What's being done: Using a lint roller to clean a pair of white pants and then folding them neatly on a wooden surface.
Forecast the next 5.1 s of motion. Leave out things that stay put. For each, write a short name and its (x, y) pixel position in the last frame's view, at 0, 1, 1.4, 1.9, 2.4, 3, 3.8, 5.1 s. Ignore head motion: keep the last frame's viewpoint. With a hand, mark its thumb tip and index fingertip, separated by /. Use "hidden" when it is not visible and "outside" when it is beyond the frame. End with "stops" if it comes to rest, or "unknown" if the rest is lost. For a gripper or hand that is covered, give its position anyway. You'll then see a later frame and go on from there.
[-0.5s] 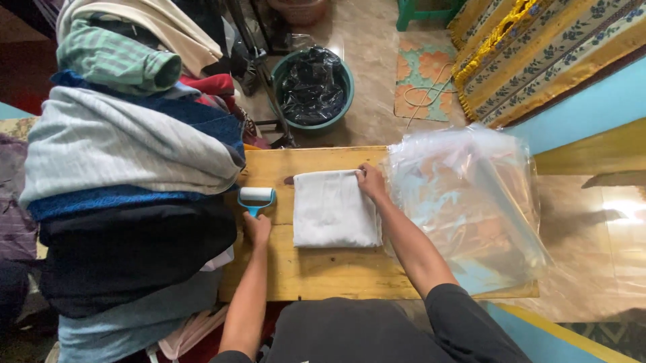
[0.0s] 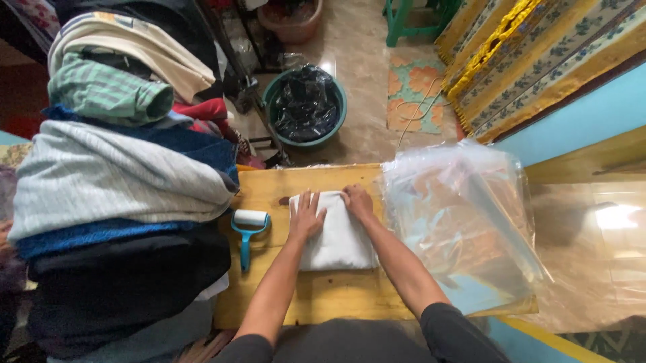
folded white pants: (335, 232) (329, 233) (329, 233) (329, 233) (329, 233) (329, 233) (320, 189) (326, 222)
blue-handled lint roller: (249, 227) (249, 227) (248, 228) (260, 221) (323, 239) (245, 251) (242, 256) (247, 250)
left hand: (326, 209)/(319, 192) (329, 216)/(317, 194) (259, 254)/(233, 235) (253, 246)/(249, 236) (306, 246)/(301, 240) (240, 266)/(232, 263) (315, 238)/(309, 214) (243, 264)/(232, 256)
right hand: (340, 192)/(342, 192) (330, 211)/(338, 192) (336, 251)/(339, 230) (343, 239)/(349, 219) (348, 245)/(354, 224) (320, 262)/(308, 233) (346, 197)/(341, 188) (336, 256)/(342, 227)

